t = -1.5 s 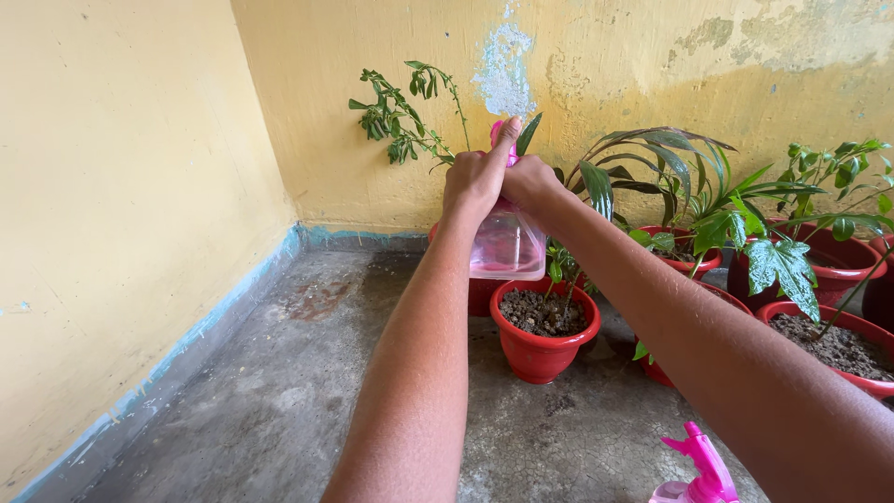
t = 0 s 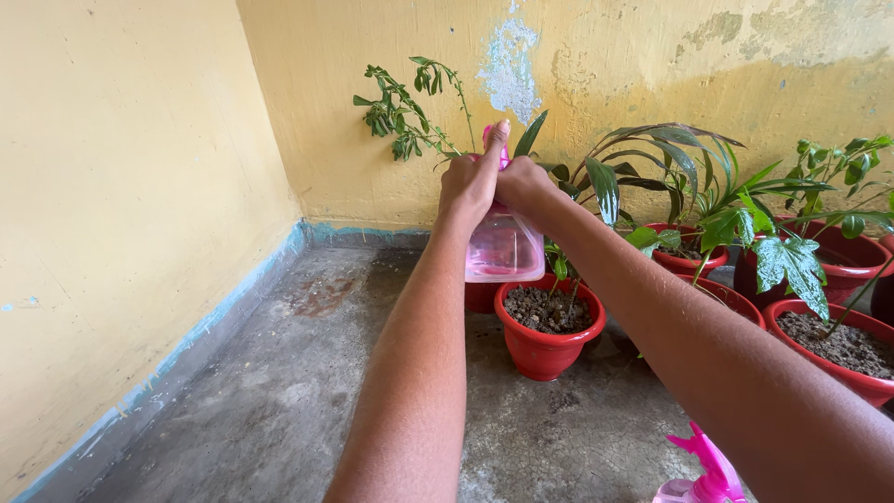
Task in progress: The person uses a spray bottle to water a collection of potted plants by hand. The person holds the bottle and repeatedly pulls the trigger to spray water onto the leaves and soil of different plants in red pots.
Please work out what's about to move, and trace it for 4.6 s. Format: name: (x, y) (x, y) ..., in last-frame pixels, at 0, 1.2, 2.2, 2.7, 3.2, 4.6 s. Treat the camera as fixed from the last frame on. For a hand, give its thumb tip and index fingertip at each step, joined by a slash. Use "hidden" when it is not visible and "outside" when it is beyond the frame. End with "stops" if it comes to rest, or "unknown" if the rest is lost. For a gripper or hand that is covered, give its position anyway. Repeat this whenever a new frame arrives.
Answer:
clear spray bottle with pink trigger head: (503, 226) (489, 232) (491, 213) (495, 200) (483, 199) (493, 202)
left hand: (503, 125)/(492, 179) (496, 127)/(471, 186) (465, 105)/(474, 166) (451, 101)/(462, 157) (510, 156)/(486, 169) (493, 163)/(475, 163)
right hand: (476, 177)/(497, 199) (462, 185)/(471, 197) (481, 154)/(460, 178) (508, 168)/(482, 192) (520, 174)/(498, 189) (518, 166)/(496, 185)

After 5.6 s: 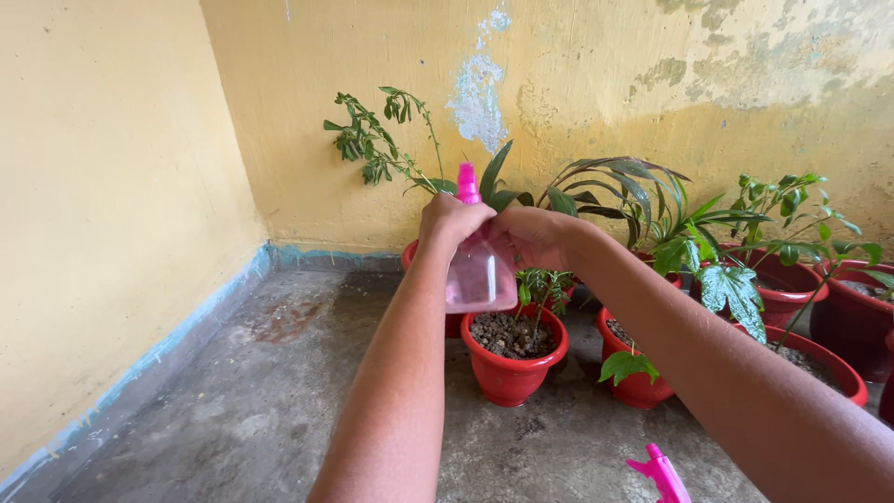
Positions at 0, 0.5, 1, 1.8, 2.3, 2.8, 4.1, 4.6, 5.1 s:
clear spray bottle with pink trigger head: (478, 257) (527, 338) (556, 383) (536, 385) (556, 393) (582, 401) (729, 418) (734, 433) (688, 437)
left hand: (489, 220)/(476, 222) (535, 281)/(504, 288) (557, 314)/(553, 339) (539, 287)/(530, 334) (546, 295)/(534, 338) (577, 303)/(563, 346) (740, 313)/(706, 351) (752, 326)/(715, 357) (721, 338)/(680, 367)
right hand: (490, 233)/(477, 235) (532, 313)/(511, 282) (533, 349)/(526, 353) (523, 337)/(525, 359) (540, 348)/(534, 359) (558, 355)/(557, 359) (700, 361)/(699, 376) (703, 370)/(706, 388) (673, 377)/(676, 381)

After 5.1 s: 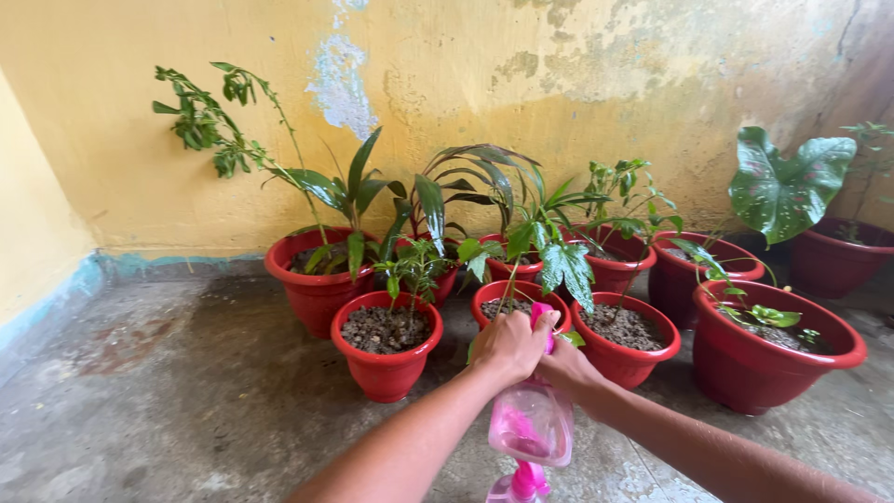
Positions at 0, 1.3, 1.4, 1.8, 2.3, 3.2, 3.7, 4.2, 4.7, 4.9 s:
clear spray bottle with pink trigger head: (532, 405) (445, 487) (442, 488) (437, 490) (437, 497) (439, 467) stops
clear spray bottle with pink trigger head: (522, 485) (522, 485) (522, 485) (522, 485) (522, 485) (522, 485) (522, 485) outside outside outside
left hand: (554, 311)/(527, 342) (475, 452)/(458, 453) (472, 455)/(458, 458) (461, 462)/(452, 461) (459, 465)/(449, 444) (502, 480)/(502, 407) (515, 481)/(505, 410) (529, 452)/(500, 423) (542, 447)/(510, 440) (541, 459)/(521, 458)
right hand: (523, 352)/(529, 355) (453, 465)/(464, 453) (450, 470)/(457, 459) (446, 473)/(456, 459) (450, 480)/(458, 462) (503, 485)/(508, 407) (513, 495)/(515, 412) (520, 474)/(517, 434) (533, 501)/(540, 471) outside/(529, 459)

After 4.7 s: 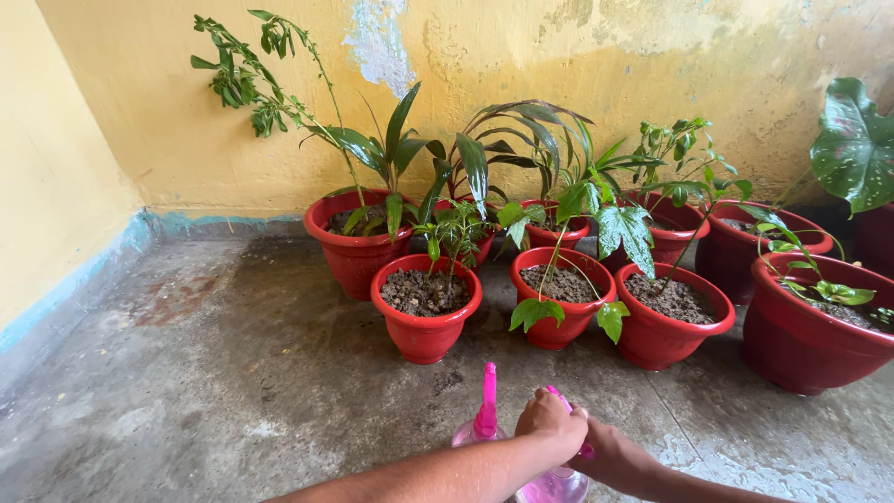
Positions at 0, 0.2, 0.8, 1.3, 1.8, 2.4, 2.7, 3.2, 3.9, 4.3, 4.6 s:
clear spray bottle with pink trigger head: (555, 475) (556, 483) (574, 295) (624, 278) (550, 239) (478, 263) (473, 261) (441, 239) (353, 272) (370, 270) (370, 271)
left hand: (578, 410)/(544, 402) (578, 421)/(557, 419) (571, 181)/(570, 217) (584, 234)/(591, 245) (525, 208)/(519, 213) (458, 223)/(448, 246) (470, 207)/(454, 237) (436, 167)/(420, 210) (358, 177)/(352, 221) (357, 192)/(361, 248) (364, 194)/(364, 253)
right hand: (565, 461)/(573, 433) (562, 464)/(564, 421) (569, 207)/(580, 219) (610, 200)/(637, 220) (520, 189)/(531, 214) (458, 243)/(453, 241) (448, 232)/(453, 248) (416, 211)/(415, 218) (338, 225)/(355, 220) (345, 233)/(368, 228) (349, 236)/(373, 233)

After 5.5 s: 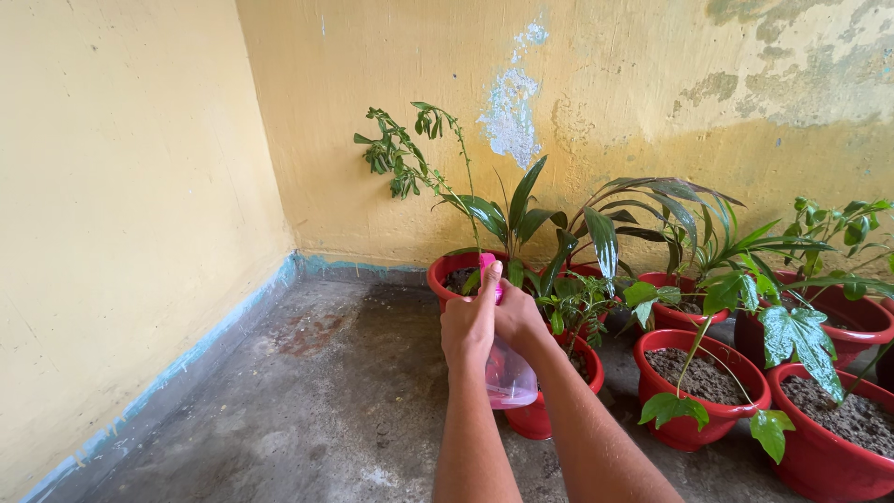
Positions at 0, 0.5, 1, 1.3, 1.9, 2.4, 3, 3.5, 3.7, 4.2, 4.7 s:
clear spray bottle with pink trigger head: (506, 358) (500, 364) (506, 365) (507, 359) (520, 359) (527, 358) (515, 361) (519, 362) (519, 361) (520, 367) (532, 367)
left hand: (497, 263)/(483, 307) (483, 272)/(481, 319) (490, 272)/(487, 319) (499, 263)/(488, 306) (516, 264)/(502, 309) (528, 264)/(515, 309) (513, 266)/(504, 311) (519, 266)/(510, 308) (524, 265)/(509, 309) (526, 270)/(507, 313) (535, 269)/(519, 311)
right hand: (468, 298)/(496, 280) (464, 311)/(480, 303) (469, 308)/(492, 299) (472, 299)/(498, 299) (485, 302)/(510, 279) (491, 309)/(511, 274) (482, 304)/(502, 293) (485, 297)/(510, 295) (497, 298)/(514, 303) (490, 306)/(505, 313) (509, 305)/(533, 317)

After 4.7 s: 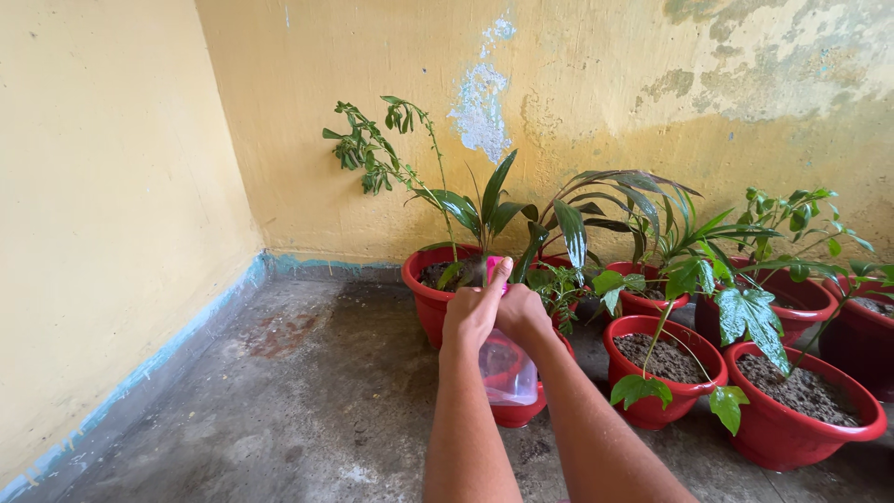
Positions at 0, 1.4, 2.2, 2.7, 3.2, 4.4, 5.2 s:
clear spray bottle with pink trigger head: (506, 355) (496, 352) (494, 347) (486, 350) (492, 352) (500, 355) (506, 360)
left hand: (505, 259)/(491, 301) (499, 257)/(478, 293) (499, 253)/(464, 287) (488, 257)/(457, 290) (495, 260)/(459, 287) (500, 260)/(489, 305) (504, 264)/(479, 297)
right hand: (482, 296)/(506, 306) (470, 288)/(488, 290) (467, 284)/(486, 291) (451, 289)/(466, 289) (461, 287)/(484, 288) (466, 289)/(485, 269) (477, 287)/(493, 297)

